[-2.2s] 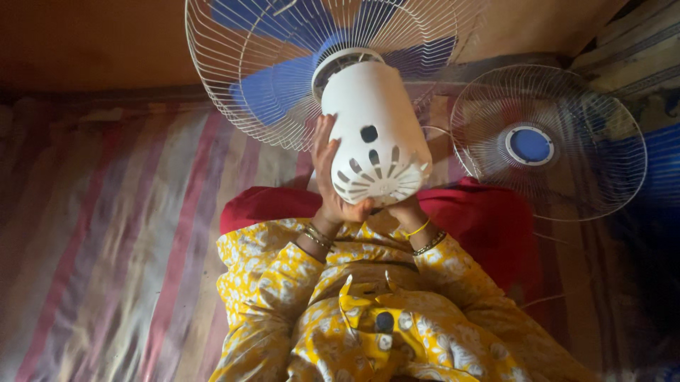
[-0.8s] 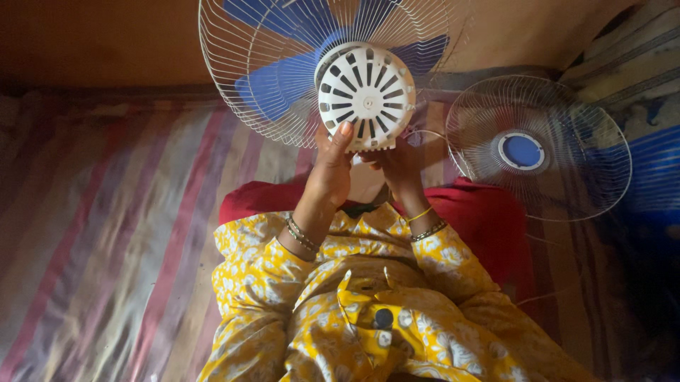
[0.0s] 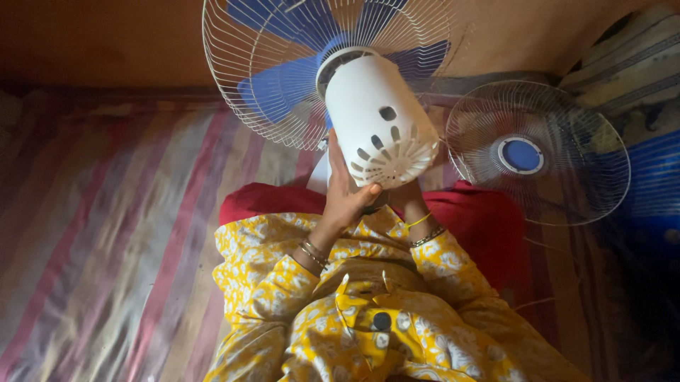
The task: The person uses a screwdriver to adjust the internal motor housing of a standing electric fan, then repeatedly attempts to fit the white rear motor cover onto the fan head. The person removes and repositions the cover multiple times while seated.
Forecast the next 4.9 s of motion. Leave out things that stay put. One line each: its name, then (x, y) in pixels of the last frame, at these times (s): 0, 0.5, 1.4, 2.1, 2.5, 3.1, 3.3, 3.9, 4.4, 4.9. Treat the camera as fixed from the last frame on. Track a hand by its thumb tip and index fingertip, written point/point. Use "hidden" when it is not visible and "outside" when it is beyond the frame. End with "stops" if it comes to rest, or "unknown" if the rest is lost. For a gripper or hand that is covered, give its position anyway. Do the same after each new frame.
white plastic motor cover: (379, 122) (377, 128) (384, 138) (389, 195) (387, 244) (378, 188) (378, 188) (418, 163) (419, 160) (484, 126)
electric fan with blue blades: (348, 53) (348, 56) (349, 68) (349, 68) (349, 68) (356, 64) (355, 63) (349, 66) (345, 66) (347, 59)
left hand: (380, 187)/(330, 128) (374, 198)/(335, 140) (374, 211)/(332, 139) (338, 220)/(339, 165) (373, 204)/(335, 169) (350, 130)/(355, 140) (349, 126)/(351, 140) (342, 132)/(347, 143) (340, 135)/(343, 142) (345, 152)/(352, 162)
right hand: (387, 166)/(382, 153) (388, 173)/(382, 158) (408, 175)/(382, 169) (449, 192)/(427, 159) (379, 201)/(378, 175) (375, 146)/(379, 131) (370, 149)/(376, 132) (404, 159)/(423, 134) (409, 161)/(446, 125) (518, 154)/(537, 122)

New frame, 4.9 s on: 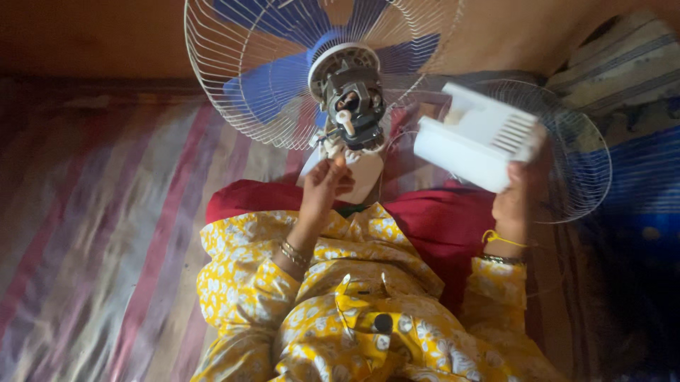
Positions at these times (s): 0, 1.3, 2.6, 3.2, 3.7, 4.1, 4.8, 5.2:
white plastic motor cover: (478, 138) (381, 96) (359, 132) (372, 112) (354, 121) (372, 134) (365, 137) (353, 121)
electric fan with blue blades: (344, 66) (312, 52) (335, 60) stops
left hand: (340, 159)/(346, 169) (334, 149)/(324, 101) (363, 190)/(311, 152) (356, 173)/(312, 135) (352, 160)/(303, 114) (379, 199)/(316, 140) (368, 204)/(313, 138) (345, 166)/(304, 125)
right hand: (511, 167)/(529, 136) (438, 156)/(456, 70) (398, 163)/(404, 104) (371, 145)/(384, 126) (359, 175)/(363, 159) (375, 180)/(362, 164) (365, 180)/(358, 166) (362, 170)/(361, 154)

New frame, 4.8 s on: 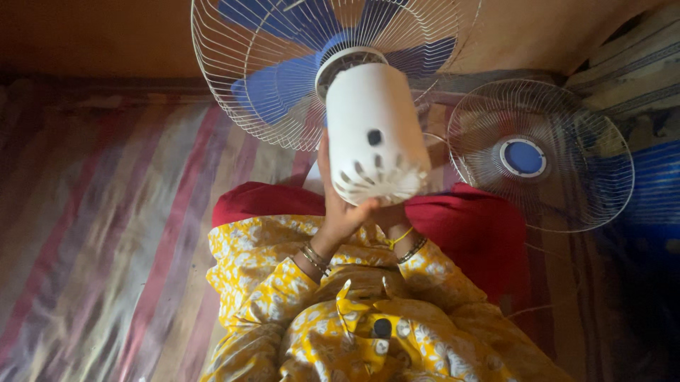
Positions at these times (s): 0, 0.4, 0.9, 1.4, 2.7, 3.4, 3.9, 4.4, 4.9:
white plastic motor cover: (375, 134) (363, 117) (358, 112) (382, 140) (405, 128) (374, 111) (373, 112) (370, 125) (373, 124)
electric fan with blue blades: (350, 57) (350, 57) (350, 57) (350, 57) (348, 58) (337, 43) (346, 45) (348, 54) (342, 49)
left hand: (379, 201)/(322, 134) (356, 163)/(313, 121) (345, 148)/(309, 105) (382, 209)/(332, 153) (366, 169)/(388, 147) (329, 120)/(373, 108) (319, 115)/(363, 108) (322, 125)/(366, 116) (323, 125)/(370, 116)
right hand: (374, 177)/(367, 162) (371, 167)/(370, 151) (371, 163)/(377, 139) (398, 212)/(435, 163) (433, 188)/(457, 129) (407, 168)/(440, 116) (403, 172)/(395, 146) (393, 189)/(385, 151) (394, 193)/(416, 120)

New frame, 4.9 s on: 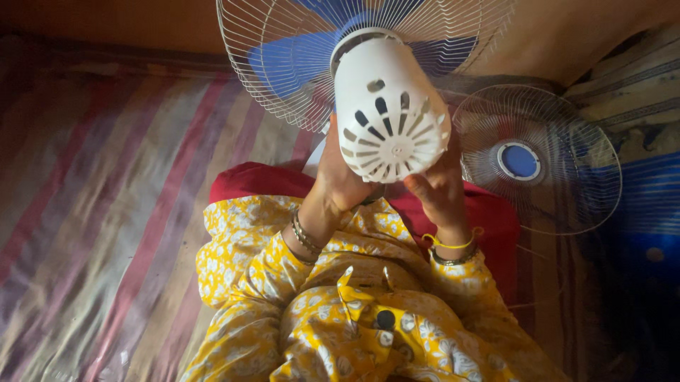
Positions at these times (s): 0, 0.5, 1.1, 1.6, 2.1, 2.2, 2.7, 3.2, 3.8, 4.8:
white plastic motor cover: (390, 110) (381, 106) (380, 112) (371, 120) (396, 115) (400, 116) (403, 115) (407, 117) (392, 120) (398, 120)
left hand: (339, 109)/(386, 104) (331, 114)/(386, 116) (326, 126)/(370, 117) (316, 163)/(368, 147) (403, 194)/(356, 122) (408, 194)/(350, 121) (416, 196)/(353, 121) (417, 195)/(355, 122) (400, 192)/(393, 165) (407, 190)/(351, 126)
right hand: (406, 178)/(432, 111) (404, 168)/(435, 110) (400, 180)/(392, 143) (371, 193)/(374, 154) (418, 182)/(405, 154) (425, 182)/(407, 155) (433, 179)/(410, 149) (432, 178)/(410, 150) (445, 194)/(424, 162) (422, 188)/(419, 159)

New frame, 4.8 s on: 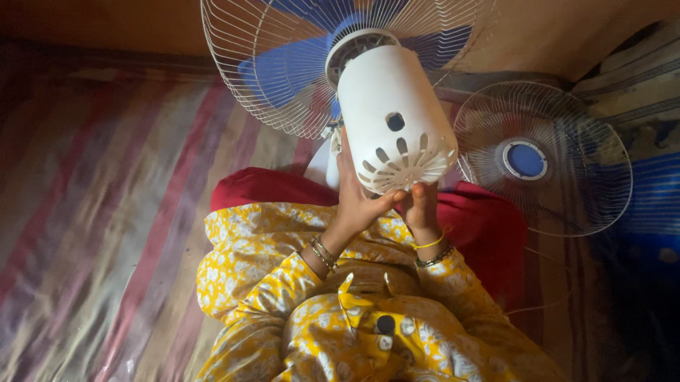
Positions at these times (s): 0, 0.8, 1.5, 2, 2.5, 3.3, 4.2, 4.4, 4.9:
white plastic motor cover: (395, 120) (397, 120) (375, 109) (400, 128) (413, 38) (411, 80) (542, 103) (538, 103) (521, 99)
electric fan with blue blades: (361, 41) (360, 43) (361, 27) (364, 52) (364, 52) (359, 16) (372, 28) stops
left hand: (406, 194)/(346, 128) (401, 198)/(349, 128) (375, 185)/(373, 161) (404, 205)/(339, 128) (371, 72)/outside (366, 114)/(366, 95) (380, 114)/(382, 104) (387, 116)/(381, 97) (385, 113)/(372, 91)
right hand: (420, 189)/(417, 158) (419, 188)/(403, 164) (398, 184)/(394, 158) (411, 188)/(473, 141) (396, 122)/(488, 5) (422, 147)/(534, 41) (583, 165)/(606, 119) (561, 176)/(617, 122) (524, 179)/(630, 121)

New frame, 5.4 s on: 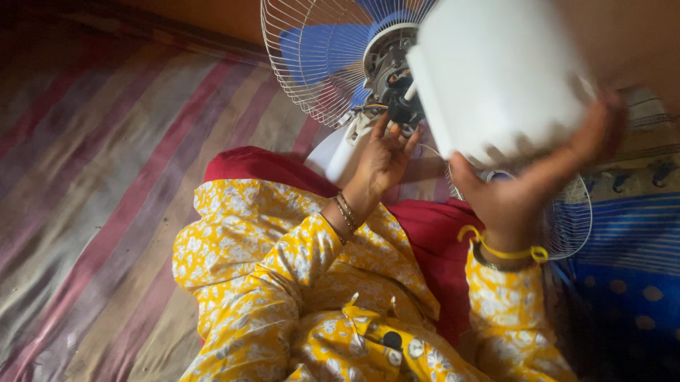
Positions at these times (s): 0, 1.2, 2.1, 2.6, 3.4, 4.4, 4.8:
white plastic motor cover: (501, 80) (452, 52) (435, 81) (416, 94) (431, 92) (435, 87) (433, 97)
electric fan with blue blades: (393, 53) (383, 52) (381, 38) (397, 31) stops
left hand: (401, 135)/(388, 111) (403, 133)/(397, 114) (402, 129)/(401, 116) (396, 126)/(407, 114) (393, 130)/(410, 119) (396, 129)/(397, 124) (399, 134)/(398, 126)
right hand: (452, 156)/(592, 116) (458, 67)/outside (418, 142)/(460, 44) (400, 152)/(438, 80) (408, 135)/(469, 73) (432, 118)/(502, 55) (407, 152)/(480, 98)

